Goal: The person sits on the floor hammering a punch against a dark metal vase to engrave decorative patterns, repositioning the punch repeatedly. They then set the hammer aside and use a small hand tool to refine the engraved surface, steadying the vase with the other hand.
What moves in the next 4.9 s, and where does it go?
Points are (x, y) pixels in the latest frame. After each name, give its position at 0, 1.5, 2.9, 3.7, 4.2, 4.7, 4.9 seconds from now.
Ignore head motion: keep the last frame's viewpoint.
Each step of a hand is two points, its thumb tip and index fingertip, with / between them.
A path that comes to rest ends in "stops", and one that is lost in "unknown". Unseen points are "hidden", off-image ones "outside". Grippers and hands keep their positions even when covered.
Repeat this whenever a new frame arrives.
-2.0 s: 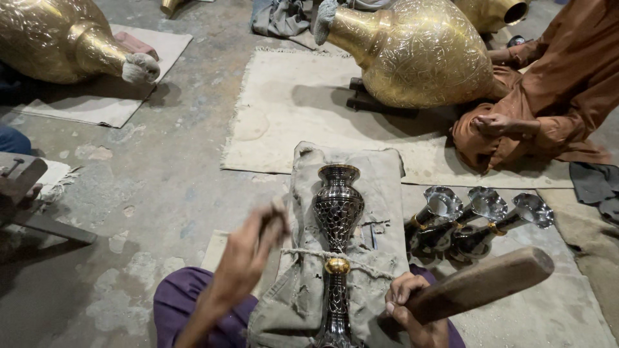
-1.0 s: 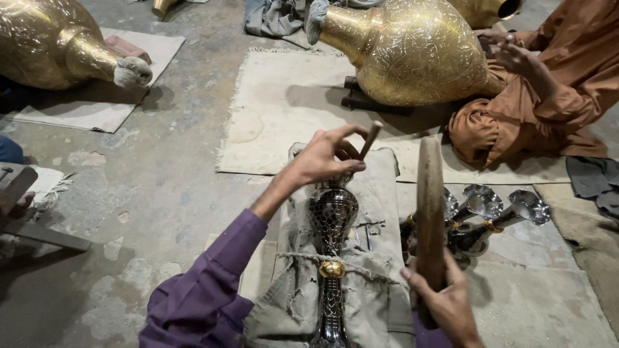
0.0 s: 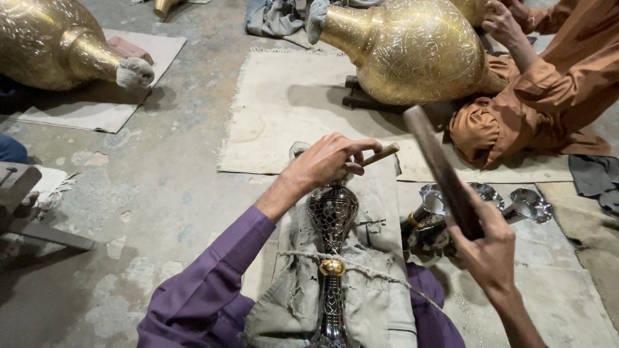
flat wooden mallet: (451, 186) (458, 143) (455, 151) (452, 138) (443, 143) (444, 139) (442, 134)
thin metal engraving punch: (373, 159) (361, 151) (355, 146) (354, 150) (348, 147) (343, 143) (342, 142)
left hand: (361, 170)/(380, 146) (356, 166)/(363, 143) (350, 162)/(358, 137) (349, 168)/(356, 137) (346, 165)/(350, 138) (345, 165)/(342, 136) (345, 163)/(340, 134)
right hand: (453, 222)/(468, 186) (470, 190)/(463, 142) (476, 175)/(463, 132) (474, 171)/(468, 120) (456, 160)/(449, 118) (444, 149)/(437, 111) (450, 157)/(437, 114)

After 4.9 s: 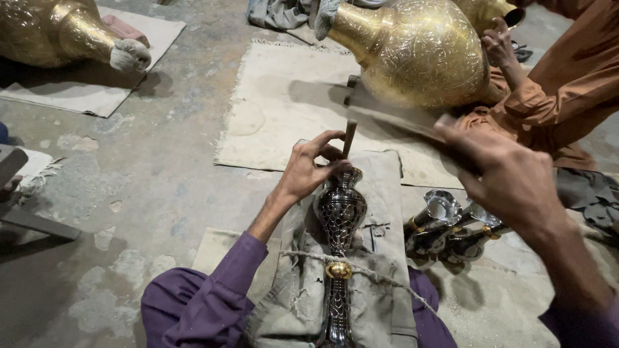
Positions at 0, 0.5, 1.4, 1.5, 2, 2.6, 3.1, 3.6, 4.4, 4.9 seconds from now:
flat wooden mallet: (450, 141) (477, 279) (458, 285) (456, 284) (451, 278) (439, 225) (444, 210) (446, 197) (458, 172) (459, 176)
thin metal engraving punch: (347, 143) (256, 288) (289, 331) (272, 275) (331, 142) (381, 163) (384, 166) (381, 163) (372, 155) (376, 159)
left hand: (350, 164)/(346, 135) (268, 289)/(274, 285) (293, 314)/(299, 289) (275, 276)/(286, 263) (342, 159)/(342, 133) (367, 168)/(389, 152) (367, 167)/(392, 154) (368, 169)/(387, 152) (362, 167)/(373, 146) (365, 172)/(385, 146)
right hand: (456, 165)/(447, 121) (407, 305)/(431, 279) (381, 308)/(398, 292) (380, 307)/(397, 292) (378, 307)/(393, 291) (419, 272)/(429, 252) (439, 243)/(458, 209) (451, 230)/(466, 188) (468, 208)/(470, 165) (464, 210)/(477, 168)

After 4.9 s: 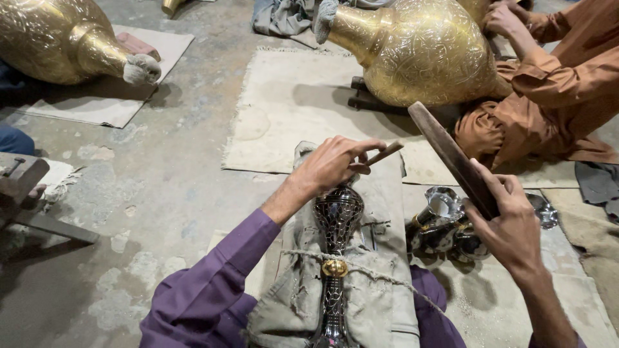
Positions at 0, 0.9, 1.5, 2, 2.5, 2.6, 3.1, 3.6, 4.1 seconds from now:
flat wooden mallet: (462, 172) (476, 149) (466, 170) (482, 143) (474, 138) (464, 155) (464, 153) (477, 123) (462, 122)
thin metal engraving punch: (377, 158) (369, 151) (366, 150) (371, 153) (363, 147) (362, 145) (357, 143) (359, 150) (352, 145)
left hand: (367, 171)/(385, 145) (363, 166)/(371, 139) (359, 166)/(370, 138) (362, 170)/(376, 142) (358, 164)/(365, 138) (356, 162)/(364, 138) (354, 161)/(358, 137) (352, 167)/(362, 137) (350, 163)/(353, 136)
right hand: (469, 206)/(480, 164) (471, 188)/(472, 139) (472, 195)/(468, 146) (480, 183)/(486, 135) (478, 172)/(474, 125) (479, 172)/(465, 131) (479, 177)/(457, 133) (481, 163)/(484, 115) (456, 153)/(458, 111)

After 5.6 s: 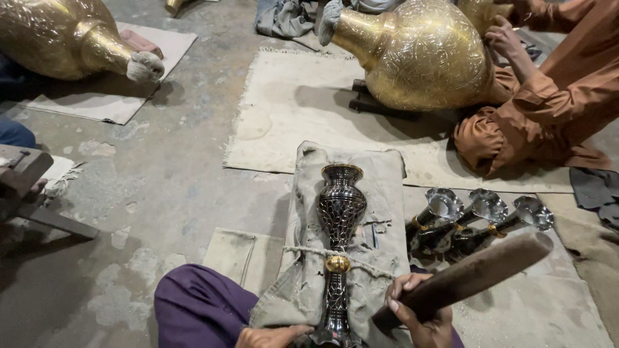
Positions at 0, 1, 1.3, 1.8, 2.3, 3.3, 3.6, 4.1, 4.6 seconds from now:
flat wooden mallet: (469, 277) (456, 273) (452, 270) (433, 229) (449, 215) (465, 191) (449, 188) (459, 180) (468, 179)
thin metal engraving punch: hidden (282, 160) (343, 136) (370, 139) (384, 162) (382, 162) (380, 158) (374, 153) (378, 156)
left hand: (296, 337)/(303, 327) (290, 159)/(285, 149) (349, 151)/(339, 124) (372, 159)/(370, 124) (369, 164)/(388, 153) (366, 164)/(386, 152) (365, 167)/(384, 146) (369, 168)/(374, 144) (368, 170)/(384, 143)
right hand: (392, 304)/(410, 287) (385, 302)/(400, 285) (383, 303)/(398, 283) (410, 279)/(418, 260) (439, 246)/(459, 213) (455, 224)/(476, 179) (457, 221)/(461, 179) (467, 207)/(467, 162) (476, 210)/(479, 165)

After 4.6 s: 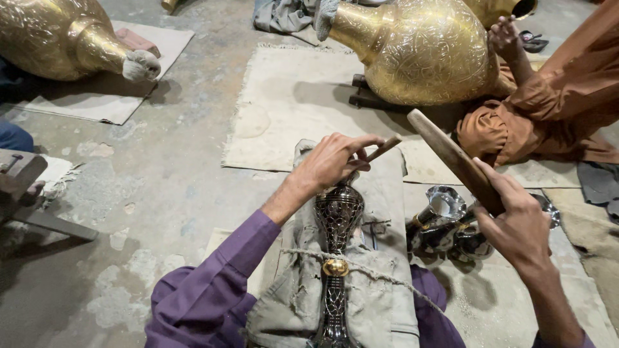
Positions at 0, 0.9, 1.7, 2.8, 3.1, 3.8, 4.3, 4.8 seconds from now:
flat wooden mallet: (470, 176) (471, 159) (474, 157) (469, 122) (464, 150) (468, 146) (463, 135) (463, 133)
thin metal engraving punch: (377, 154) (372, 148) (371, 147) (361, 143) (359, 141) (360, 149) (354, 144) (351, 142)
left hand: (367, 168)/(383, 140) (367, 164)/(375, 136) (361, 165)/(376, 135) (358, 160)/(362, 134) (356, 160)/(360, 132) (357, 164)/(364, 133) (354, 160)/(355, 131) (348, 160)/(349, 130)
right hand: (478, 207)/(481, 161) (487, 188)/(483, 141) (488, 191)/(480, 139) (469, 153)/(472, 102) (487, 176)/(457, 128) (494, 167)/(467, 129) (474, 155)/(455, 119) (480, 154)/(454, 113)

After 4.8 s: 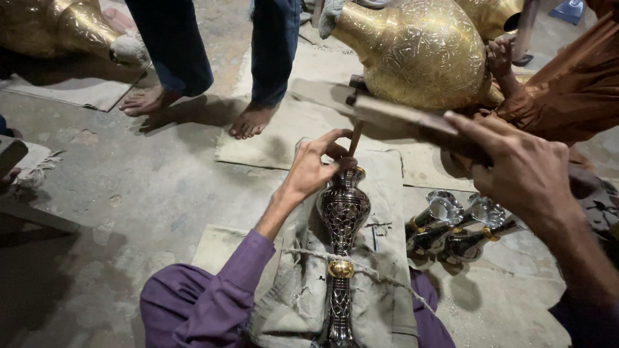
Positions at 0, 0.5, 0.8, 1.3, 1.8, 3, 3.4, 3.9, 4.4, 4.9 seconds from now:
flat wooden mallet: (464, 140) (498, 233) (476, 289) (463, 296) (450, 282) (466, 190) (481, 179) (467, 183) (465, 175) (472, 170)
thin metal engraving punch: (354, 143) (272, 210) (277, 195) (286, 171) (295, 148) (377, 158) (377, 159) (373, 154) (367, 150) (370, 155)
left hand: (350, 161)/(352, 131) (283, 219)/(275, 214) (306, 347)/(311, 339) (320, 344)/(324, 338) (309, 150)/(295, 138) (363, 171)/(384, 148) (364, 173)/(385, 150) (365, 169)/(381, 140) (361, 165)/(370, 139) (360, 170)/(379, 142)
right hand: (479, 162)/(457, 121) (442, 276)/(460, 243) (393, 309)/(407, 302) (383, 311)/(400, 303) (378, 308)/(393, 301) (455, 231)/(473, 198) (468, 217)/(484, 181) (474, 205)/(481, 157) (475, 199)/(469, 151) (471, 199)/(481, 153)

